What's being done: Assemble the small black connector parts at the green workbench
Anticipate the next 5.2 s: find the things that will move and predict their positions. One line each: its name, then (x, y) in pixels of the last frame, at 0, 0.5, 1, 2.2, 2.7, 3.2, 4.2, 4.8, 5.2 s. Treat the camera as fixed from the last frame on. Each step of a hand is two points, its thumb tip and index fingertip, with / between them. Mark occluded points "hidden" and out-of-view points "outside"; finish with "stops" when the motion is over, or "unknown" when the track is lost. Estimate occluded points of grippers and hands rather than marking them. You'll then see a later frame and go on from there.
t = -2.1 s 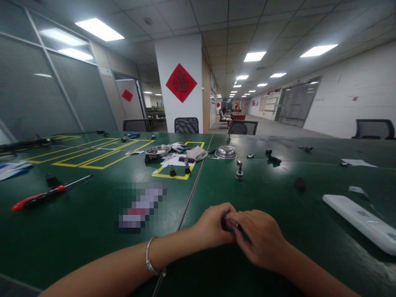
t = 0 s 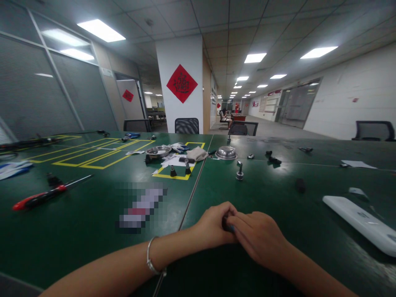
small black connector with metal stud: (229, 225) (230, 226) (229, 225) (231, 227) (229, 225) (230, 227) (238, 222) (239, 226) (241, 231)
left hand: (239, 244)/(237, 222) (238, 243)/(236, 216) (238, 243)/(237, 218) (241, 244)/(237, 220) (240, 244)/(237, 221) (241, 243)/(237, 220) (240, 242)/(237, 215) stops
right hand: (238, 229)/(229, 229) (238, 235)/(229, 228) (237, 231)/(230, 228) (241, 235)/(231, 229) (237, 229)/(230, 227) (240, 232)/(229, 226) (238, 232)/(227, 221) (239, 231)/(226, 224) (237, 236)/(224, 221)

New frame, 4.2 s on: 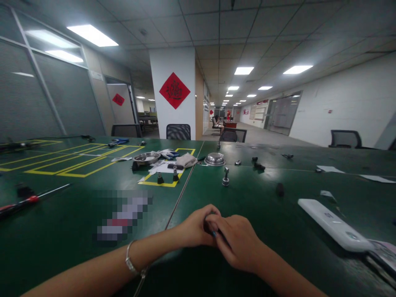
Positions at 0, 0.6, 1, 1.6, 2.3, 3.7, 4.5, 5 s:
small black connector with metal stud: (211, 228) (210, 228) (210, 231) (209, 229) (184, 202) hidden (165, 183) (165, 183)
small black connector with metal stud: (176, 176) (176, 176) (176, 176) (176, 176) (176, 176) hidden (203, 231) (203, 246)
left hand: (220, 249)/(219, 221) (220, 247)/(220, 219) (218, 246)/(218, 221) (219, 247)/(219, 219) (183, 208)/(188, 197) (182, 175)/(182, 171) (216, 241)/(216, 234) (219, 261)/(217, 249)
right hand: (218, 238)/(209, 228) (219, 238)/(208, 231) (218, 242)/(205, 229) (221, 237)/(208, 231) (219, 231)/(212, 213) (209, 254)/(199, 236) (215, 244)/(206, 235) (215, 238)/(207, 245)

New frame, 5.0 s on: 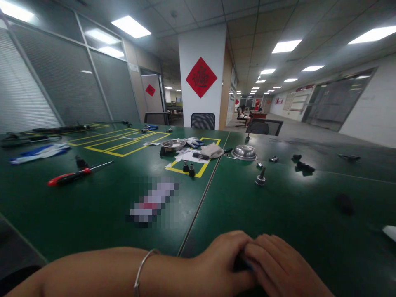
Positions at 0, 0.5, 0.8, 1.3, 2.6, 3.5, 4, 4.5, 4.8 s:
left hand: (260, 284)/(257, 266) (261, 293)/(252, 237) (261, 293)/(251, 237) (263, 293)/(250, 240) (259, 292)/(251, 247) outside/(252, 248) outside/(252, 252) outside/(249, 255) outside/(250, 254)
right hand: (259, 256)/(245, 259) (262, 263)/(244, 260) (264, 263)/(246, 257) (256, 257)/(244, 259) (259, 265)/(242, 263) (257, 261)/(244, 264) (265, 276)/(245, 268) (257, 264)/(243, 266) (266, 277)/(243, 267)

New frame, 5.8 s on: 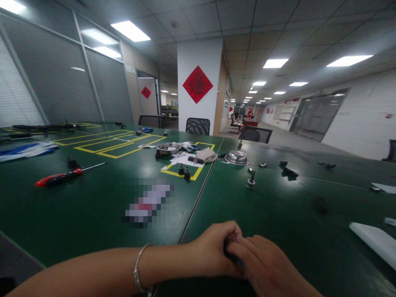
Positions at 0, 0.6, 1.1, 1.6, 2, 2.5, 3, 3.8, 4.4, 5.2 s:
left hand: (248, 289)/(239, 248) outside/(236, 250) (241, 284)/(238, 252) (244, 285)/(238, 254) (244, 285)/(239, 256) (246, 287)/(240, 255) (249, 293)/(240, 255) (245, 287)/(240, 255) stops
right hand: (247, 259)/(229, 256) (240, 267)/(226, 260) (238, 260)/(229, 253) (247, 255)/(229, 253) (243, 259)/(234, 255) (249, 261)/(233, 258) (252, 264)/(235, 255) (249, 264)/(233, 256) (245, 261)/(234, 258) (245, 259)/(235, 260)

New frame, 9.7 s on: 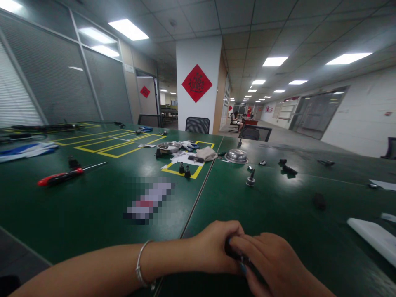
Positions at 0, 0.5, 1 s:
right hand: (252, 265)/(232, 252) (248, 256)/(234, 251) (249, 256)/(230, 250)

